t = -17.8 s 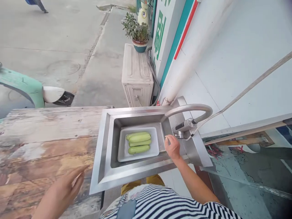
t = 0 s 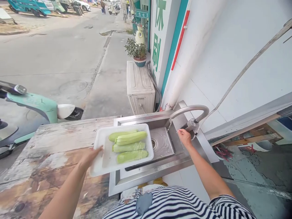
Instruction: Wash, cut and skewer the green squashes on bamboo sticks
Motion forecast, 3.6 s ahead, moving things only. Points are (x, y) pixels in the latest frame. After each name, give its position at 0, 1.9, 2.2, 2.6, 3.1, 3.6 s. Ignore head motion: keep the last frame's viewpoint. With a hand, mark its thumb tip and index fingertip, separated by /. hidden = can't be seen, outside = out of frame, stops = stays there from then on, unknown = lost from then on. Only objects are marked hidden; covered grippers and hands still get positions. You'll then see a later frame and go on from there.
white plastic tray: (122, 149) (120, 154) (119, 151) (117, 145) (114, 137) (116, 133)
green squash: (131, 138) (129, 142) (129, 139) (129, 134) (130, 129) (133, 127)
green squash: (129, 147) (126, 151) (125, 148) (124, 143) (122, 137) (124, 134)
green squash: (132, 156) (130, 160) (129, 158) (127, 154) (125, 149) (127, 147)
green squash: (121, 135) (117, 139) (118, 135) (119, 129) (120, 121) (123, 118)
left hand: (106, 148)/(103, 150) (95, 161)/(93, 160) unknown

